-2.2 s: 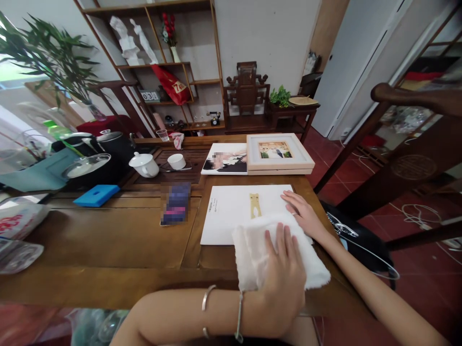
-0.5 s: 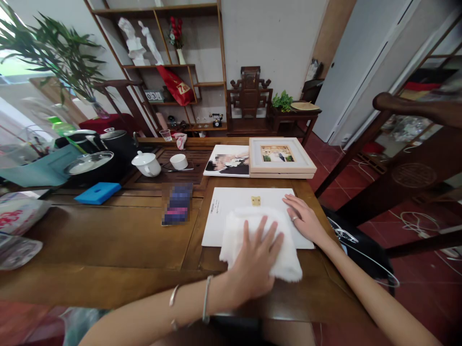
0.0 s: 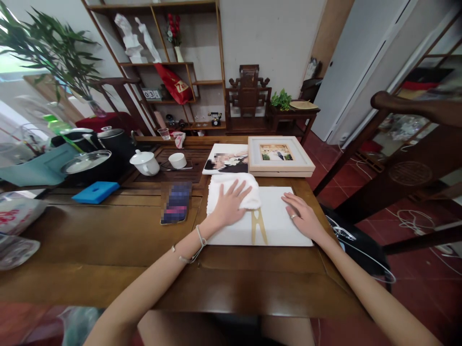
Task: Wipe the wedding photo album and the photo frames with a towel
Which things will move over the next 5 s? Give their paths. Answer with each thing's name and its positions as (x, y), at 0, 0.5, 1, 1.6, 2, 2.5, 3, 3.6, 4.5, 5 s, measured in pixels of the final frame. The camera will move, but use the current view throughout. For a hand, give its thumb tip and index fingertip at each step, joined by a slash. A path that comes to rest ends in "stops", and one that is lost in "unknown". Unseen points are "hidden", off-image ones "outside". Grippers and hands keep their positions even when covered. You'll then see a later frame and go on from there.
white folded towel: (232, 193) (224, 240) (219, 201) (225, 203) (228, 219) (232, 196) (249, 238) (258, 213) (267, 236) (261, 190)
left hand: (243, 208)/(252, 188) (219, 269)/(249, 232) (227, 218)/(239, 195) (230, 223)/(246, 199) (233, 241)/(250, 211) (247, 206)/(251, 187) (256, 268)/(275, 233) (275, 237)/(279, 209) (286, 262)/(290, 229) (269, 205)/(280, 192)

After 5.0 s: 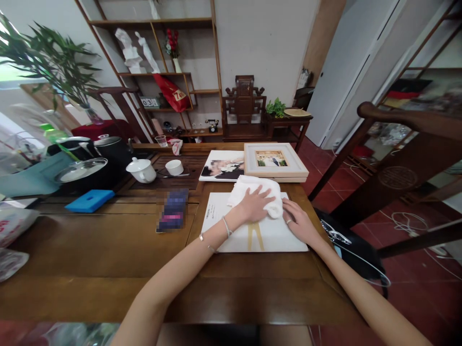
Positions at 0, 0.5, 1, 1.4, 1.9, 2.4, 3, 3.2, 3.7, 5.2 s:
white folded towel: (257, 196) (260, 236) (256, 242) (251, 208) (218, 201) (223, 227) (219, 245) (218, 231) (224, 225) (248, 207)
left hand: (264, 210)/(276, 197) (280, 265)/(281, 230) (276, 272)/(281, 235) (264, 224)/(269, 203) (226, 211)/(235, 193) (227, 250)/(246, 223) (222, 269)/(244, 235) (222, 255)/(241, 226) (230, 247)/(245, 219) (267, 227)/(267, 203)

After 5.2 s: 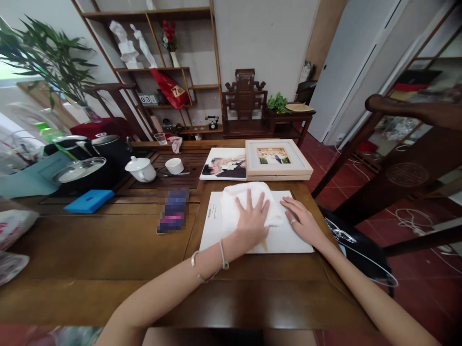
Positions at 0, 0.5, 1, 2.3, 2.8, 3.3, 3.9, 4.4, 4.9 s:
white folded towel: (250, 206) (261, 218) (278, 260) (271, 193) (255, 218) (252, 201) (249, 207) (219, 215) (221, 205)
left hand: (270, 227)/(270, 202) (281, 235)/(279, 207) (301, 279)/(298, 243) (284, 188)/(288, 190) (270, 233)/(270, 223) (267, 220)/(271, 195) (263, 226)/(267, 199) (230, 236)/(240, 209) (230, 222)/(240, 198)

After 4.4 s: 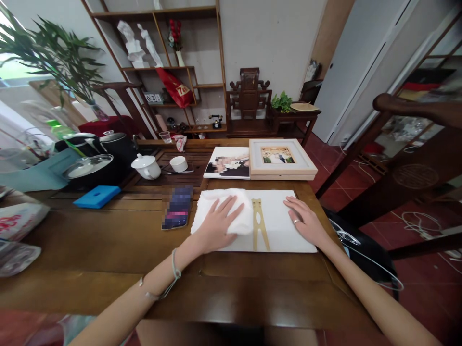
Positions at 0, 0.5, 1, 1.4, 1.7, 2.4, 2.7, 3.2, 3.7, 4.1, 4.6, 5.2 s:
white folded towel: (222, 213) (225, 203) (227, 245) (227, 197) (221, 222) (250, 230) (251, 226) (268, 232) (272, 238) (263, 220) (274, 196) (263, 217)
left hand: (233, 234)/(244, 207) (233, 220)/(243, 197) (223, 271)/(253, 235) (236, 211)/(245, 190) (224, 248)/(246, 217) (257, 257)/(274, 224) (263, 251)/(275, 219) (286, 266)/(292, 227) (292, 260)/(291, 223) (276, 237)/(282, 216) (291, 195)/(286, 192) (278, 233)/(282, 212)

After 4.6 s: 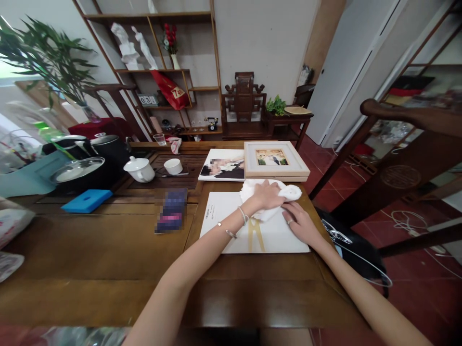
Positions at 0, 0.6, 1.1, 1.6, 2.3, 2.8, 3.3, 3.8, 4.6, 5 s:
white folded towel: (268, 197) (257, 218) (221, 202) (223, 234) (219, 251) (223, 201) (222, 236) (219, 222) (240, 227) (244, 221)
left hand: (284, 196)/(280, 193) (272, 233)/(276, 213) (232, 204)/(237, 189) (229, 253)/(245, 225) (219, 280)/(250, 245) (235, 211)/(244, 193) (236, 246)/(245, 220) (239, 234)/(244, 210) (251, 251)/(266, 221) (257, 237)/(268, 212)

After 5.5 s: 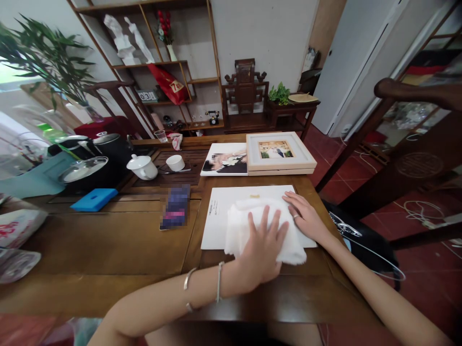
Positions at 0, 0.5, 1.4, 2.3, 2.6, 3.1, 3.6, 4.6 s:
white folded towel: (263, 231) (262, 203) (270, 232) (260, 189) (261, 209) (259, 199) (268, 247) (235, 220)
left hand: (282, 261)/(288, 223) (279, 223)/(281, 196) (291, 253)/(286, 218) (263, 199)/(281, 188) (273, 220)/(278, 205) (272, 218)/(275, 191) (289, 278)/(292, 236) (245, 236)/(258, 209)

